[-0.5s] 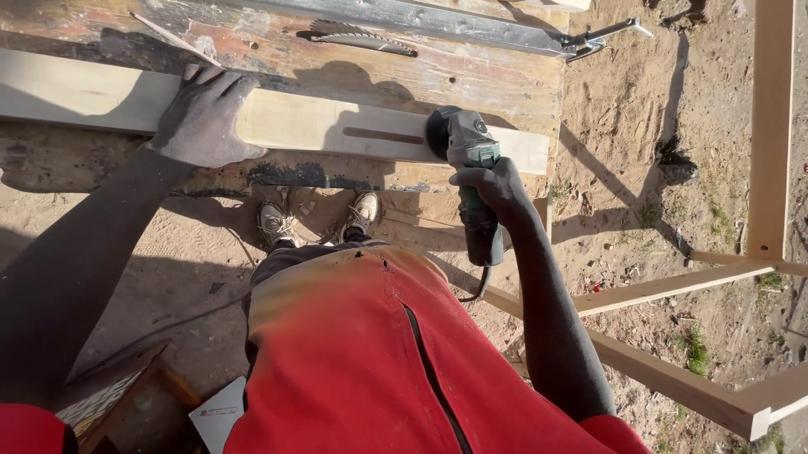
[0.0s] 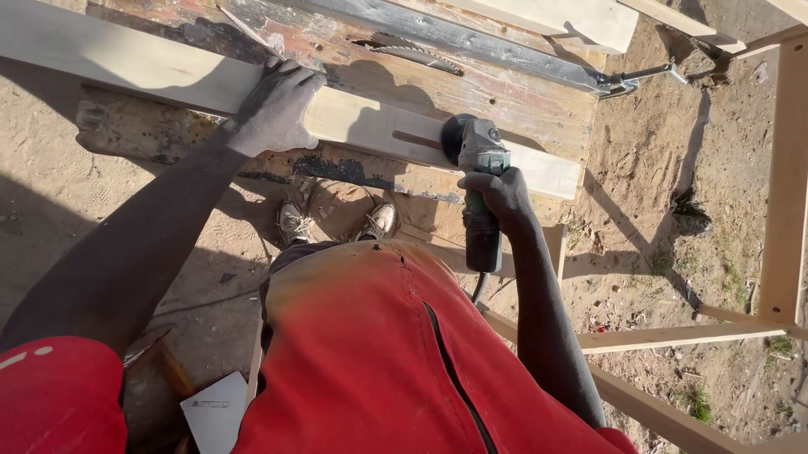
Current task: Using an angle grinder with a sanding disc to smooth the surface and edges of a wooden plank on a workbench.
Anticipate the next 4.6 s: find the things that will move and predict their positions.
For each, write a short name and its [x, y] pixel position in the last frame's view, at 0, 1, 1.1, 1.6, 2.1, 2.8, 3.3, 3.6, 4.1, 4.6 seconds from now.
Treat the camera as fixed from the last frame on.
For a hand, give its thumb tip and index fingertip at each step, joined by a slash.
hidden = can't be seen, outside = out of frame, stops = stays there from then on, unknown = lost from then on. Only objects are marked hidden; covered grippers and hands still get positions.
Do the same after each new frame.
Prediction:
green and black angle grinder: [481, 187] [491, 182] [499, 188] [516, 205] [479, 187] [434, 169] [491, 191] [418, 184] [490, 193] [466, 163]
pale wooden plank with a slot: [259, 100] [334, 108] [334, 108] [334, 108] [334, 108] [334, 108] [334, 108] [332, 105] [353, 114] [355, 117]
left hand: [313, 150]/[320, 84] [505, 236]/[484, 239] [521, 241]/[510, 242] [517, 258]/[503, 243] [478, 232]/[465, 211] [391, 230]/[384, 229] [241, 113]/[226, 100] [191, 37]/[179, 25] [173, 20]/[168, 29] [151, 1]/[158, 24]
right hand: [462, 186]/[471, 185] [470, 172]/[473, 179] [479, 170]/[482, 182] [495, 213]/[498, 216] [457, 202]/[462, 202] [414, 183]/[421, 185] [466, 199]/[473, 201] [398, 195]/[408, 197] [462, 189]/[473, 190] [448, 169]/[452, 166]

